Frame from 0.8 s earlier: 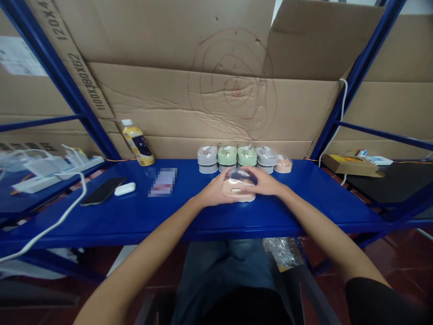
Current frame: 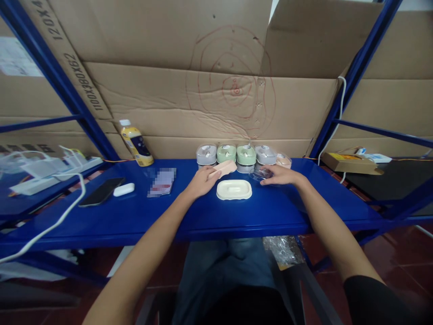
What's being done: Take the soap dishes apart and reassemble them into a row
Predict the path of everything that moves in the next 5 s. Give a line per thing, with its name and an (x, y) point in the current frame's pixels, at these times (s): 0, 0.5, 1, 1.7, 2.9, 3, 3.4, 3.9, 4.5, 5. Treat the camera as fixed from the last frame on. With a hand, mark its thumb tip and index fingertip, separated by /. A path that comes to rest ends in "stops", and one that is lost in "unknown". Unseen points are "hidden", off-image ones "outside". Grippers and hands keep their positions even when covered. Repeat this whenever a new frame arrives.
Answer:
peach soap dish tray: (224, 170) (238, 186) (235, 189) (235, 188) (300, 163) stops
clear soap dish lid: (263, 172) (258, 168) (235, 183) (235, 183) (300, 159) stops
cream soap dish base: (234, 190) (234, 190) (234, 190) (239, 200) hidden hidden hidden hidden hidden hidden
peach soap dish tray: (284, 163) (284, 163) (284, 163) (284, 163) (284, 163) (284, 163) (280, 165) (289, 176) (236, 192) (235, 188)
clear soap dish lid: (283, 159) (283, 159) (283, 159) (283, 159) (283, 159) (283, 159) (281, 160) (289, 172) (239, 180) (256, 169)
left hand: (221, 172)/(222, 174) (237, 195)/(237, 183) (241, 198)/(232, 169) (240, 200)/(234, 172) (237, 194)/(233, 176) (237, 194)/(233, 176) (237, 194)/(233, 177) (237, 194)/(234, 178) (238, 204)/(234, 169) (235, 200)/(237, 188)
right hand: (261, 184)/(259, 172) (254, 179)/(253, 162) (239, 198)/(232, 173) (240, 202)/(233, 175) (305, 155)/(310, 159) unknown

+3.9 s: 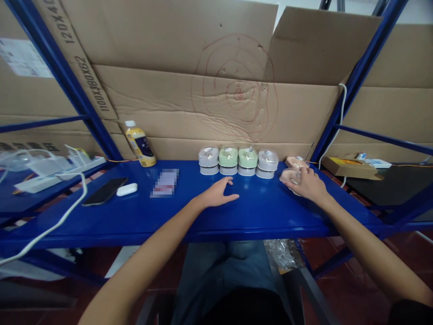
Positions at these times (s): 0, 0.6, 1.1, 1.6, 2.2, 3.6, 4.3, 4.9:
peach soap dish tray: (291, 180) (240, 194) (238, 190) (233, 175) (244, 192) (283, 172) (283, 170) (283, 168)
clear soap dish lid: (291, 175) (242, 182) (258, 172) (264, 165) (243, 188) (283, 166) hidden hidden
left hand: (239, 196)/(235, 180) (240, 206)/(236, 171) (236, 202)/(239, 190) (231, 183)/(230, 179) (241, 209)/(233, 168) (237, 195)/(234, 178) (237, 197)/(235, 181) (237, 189)/(232, 173)
right hand: (283, 181)/(298, 172) (241, 194)/(242, 172) (251, 175)/(251, 166) (257, 170)/(257, 162) (244, 204)/(236, 182) (281, 179)/(287, 166) (267, 172)/(273, 151) (270, 162)/(268, 150)

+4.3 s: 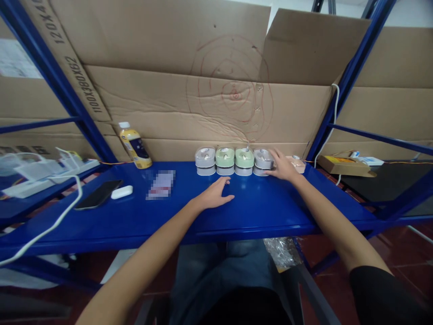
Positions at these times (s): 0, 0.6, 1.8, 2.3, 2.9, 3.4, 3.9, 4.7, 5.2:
gray soap dish tray: (264, 160) (258, 157) (234, 188) (228, 171) (238, 188) (237, 189) (237, 190) (297, 154) (297, 158)
clear soap dish lid: (263, 154) (258, 150) (259, 165) (260, 164) (248, 177) (238, 185) (237, 185) (297, 149) (297, 153)
left hand: (235, 197)/(233, 181) (234, 189)/(230, 173) (236, 196)/(234, 182) (219, 172)/(221, 174) (238, 198)/(232, 175) (238, 203)/(230, 168) (237, 203)/(230, 170) (233, 189)/(227, 170) (233, 189)/(228, 172)
right hand: (264, 171)/(269, 150) (266, 161)/(265, 150) (252, 170)/(250, 164) (259, 163)/(255, 163) (244, 187)/(242, 171) (236, 201)/(230, 178) (239, 204)/(231, 177) (289, 158)/(308, 150) (278, 156)/(288, 146)

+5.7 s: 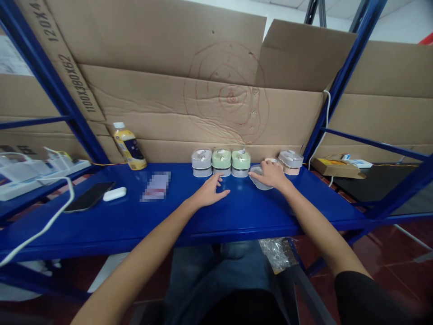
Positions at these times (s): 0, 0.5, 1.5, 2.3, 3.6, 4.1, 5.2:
gray soap dish tray: (260, 179) (236, 193) (234, 187) (237, 193) (258, 168) stops
clear soap dish lid: (259, 173) (236, 187) (258, 163) (237, 189) (257, 163) stops
green soap dish tray: (241, 162) (241, 162) (241, 162) (241, 162) (241, 162) (244, 155) (234, 191)
clear soap dish lid: (241, 154) (241, 154) (241, 154) (241, 154) (241, 154) (245, 150) (237, 176)
left hand: (229, 192)/(225, 176) (233, 206)/(230, 173) (230, 190)/(229, 190) (235, 205)/(231, 175) (228, 190)/(226, 180) (227, 189)/(225, 178) (232, 203)/(230, 173)
right hand: (249, 175)/(260, 169) (242, 204)/(232, 178) (253, 170)/(253, 159) (241, 207)/(228, 183) (245, 165)/(254, 154) (241, 158)/(252, 148) (238, 188)/(234, 169)

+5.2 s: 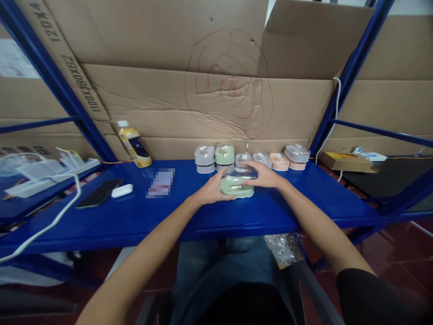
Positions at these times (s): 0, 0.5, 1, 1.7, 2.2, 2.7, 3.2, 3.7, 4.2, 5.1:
green soap dish tray: (237, 187) (230, 166) (238, 185) (238, 187) (237, 187) (277, 149) (280, 155) stops
clear soap dish lid: (240, 172) (257, 154) (257, 160) (237, 182) (237, 182) (277, 144) (280, 149) stops
gray soap dish tray: (244, 162) (244, 162) (244, 162) (244, 162) (244, 162) (244, 162) (244, 162) (243, 167) (239, 184) (237, 178)
clear soap dish lid: (244, 158) (244, 158) (244, 158) (244, 158) (244, 158) (244, 158) (244, 158) (243, 163) (237, 180) (258, 158)
left hand: (236, 199)/(233, 169) (226, 175)/(229, 172) (235, 194)/(236, 186) (236, 201)/(230, 169) (236, 198)/(231, 171) (231, 182)/(226, 167) (230, 183)/(227, 170) (230, 183)/(227, 171) (234, 199)/(228, 167) (230, 183)/(231, 180)
right hand: (242, 184)/(238, 165) (256, 156)/(254, 151) (251, 164)/(250, 154) (239, 197)/(231, 176) (243, 198)/(231, 174) (273, 152)/(284, 143) (270, 152)/(282, 146) (236, 178)/(242, 167) (242, 191)/(233, 170) (257, 162)/(254, 154)

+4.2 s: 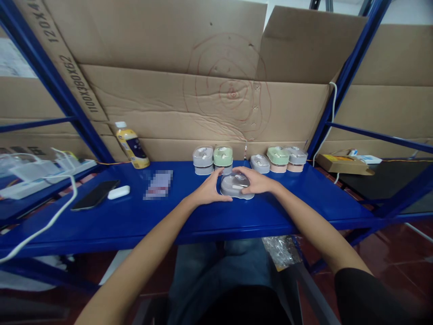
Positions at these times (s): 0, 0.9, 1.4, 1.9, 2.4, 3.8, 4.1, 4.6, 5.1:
gray soap dish tray: (236, 187) (233, 180) (217, 171) (220, 175) (236, 184) (240, 188) (245, 175) (244, 172) (243, 169)
clear soap dish lid: (235, 181) (256, 160) (255, 163) (257, 162) (246, 172) (240, 183) (245, 169) (244, 167) (243, 163)
left hand: (232, 200)/(226, 168) (228, 185)/(229, 182) (212, 177)/(212, 175) (215, 182)/(216, 177) (231, 190)/(230, 179) (225, 189)/(222, 171) (225, 187)/(223, 175) (225, 187)/(224, 176) (223, 184)/(221, 173)
right hand: (240, 192)/(231, 172) (255, 164)/(252, 156) (251, 170)/(250, 160) (249, 169)/(250, 159) (244, 181)/(243, 165) (251, 200)/(239, 175) (249, 183)/(248, 169) (225, 160)/(233, 151) (224, 158)/(231, 147)

